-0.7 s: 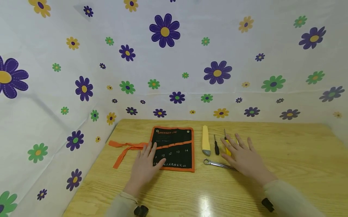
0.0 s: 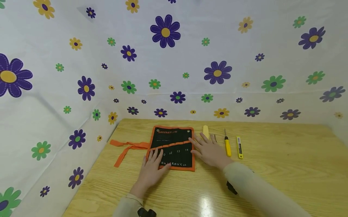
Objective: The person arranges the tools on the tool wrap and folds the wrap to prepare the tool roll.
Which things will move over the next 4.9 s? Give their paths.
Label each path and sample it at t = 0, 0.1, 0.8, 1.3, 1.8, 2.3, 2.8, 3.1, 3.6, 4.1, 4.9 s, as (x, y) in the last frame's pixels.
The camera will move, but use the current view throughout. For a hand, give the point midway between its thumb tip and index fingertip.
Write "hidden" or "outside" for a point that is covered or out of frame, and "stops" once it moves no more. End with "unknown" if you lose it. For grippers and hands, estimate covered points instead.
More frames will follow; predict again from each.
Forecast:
right hand: (191, 144) (189, 144) (188, 147) (188, 152) (186, 159) (182, 166) (178, 173) (174, 176) (173, 177) (175, 176) (214, 161)

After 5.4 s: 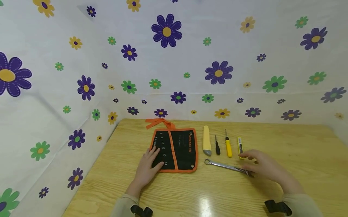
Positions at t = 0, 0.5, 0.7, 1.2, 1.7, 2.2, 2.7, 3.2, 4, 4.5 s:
silver combination wrench: (229, 168) (230, 167) (230, 167) (230, 168) (227, 164) (225, 163) (224, 162) (212, 159) (196, 160) (195, 159)
right hand: (237, 160) (244, 170) (244, 171) (245, 173) (241, 168) (239, 164) (237, 158) (227, 154) (211, 152) (210, 151)

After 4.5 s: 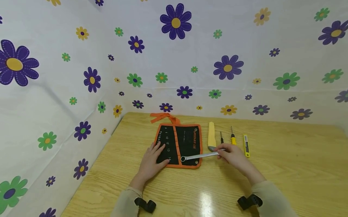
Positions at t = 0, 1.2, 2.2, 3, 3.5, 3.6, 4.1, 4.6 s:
silver combination wrench: (203, 156) (200, 155) (201, 149) (193, 150) (190, 150) (188, 150) (183, 150) (182, 149)
right hand: (216, 148) (211, 148) (213, 144) (205, 149) (204, 149) (203, 150) (198, 148) (194, 149)

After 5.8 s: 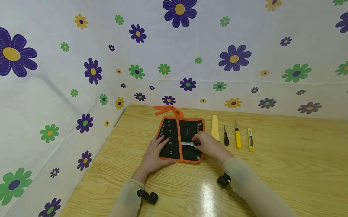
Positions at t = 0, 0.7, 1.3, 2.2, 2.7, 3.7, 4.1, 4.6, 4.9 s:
pale yellow utility knife: (215, 129) (215, 129) (215, 129) (223, 125) (226, 124) (207, 145) (203, 146) (200, 147) (199, 149)
right hand: (194, 144) (208, 134) (210, 137) (225, 125) (233, 123) (216, 135) (212, 136) (210, 137) (210, 139)

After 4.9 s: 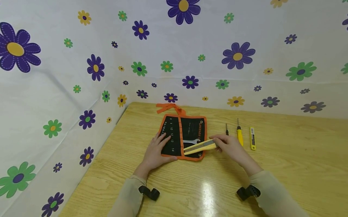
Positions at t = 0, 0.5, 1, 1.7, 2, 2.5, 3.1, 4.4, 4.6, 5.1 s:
pale yellow utility knife: (201, 146) (197, 150) (194, 151) (190, 152) (189, 152) (187, 151) stops
right hand: (212, 137) (211, 141) (207, 145) (203, 150) (202, 150) (198, 150) (194, 150) (189, 153) stops

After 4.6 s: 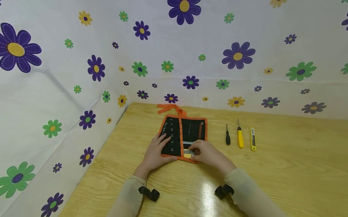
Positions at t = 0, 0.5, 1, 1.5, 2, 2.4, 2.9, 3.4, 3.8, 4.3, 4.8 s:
small black screwdriver: (228, 136) (228, 136) (228, 136) (228, 136) (227, 138) (223, 138) (223, 136) (213, 135) (210, 132) (198, 134) (194, 137)
right hand: (190, 153) (191, 152) (216, 129) (223, 129) (222, 133) (221, 136) (220, 133) (214, 130) (212, 127) (206, 131) (201, 134)

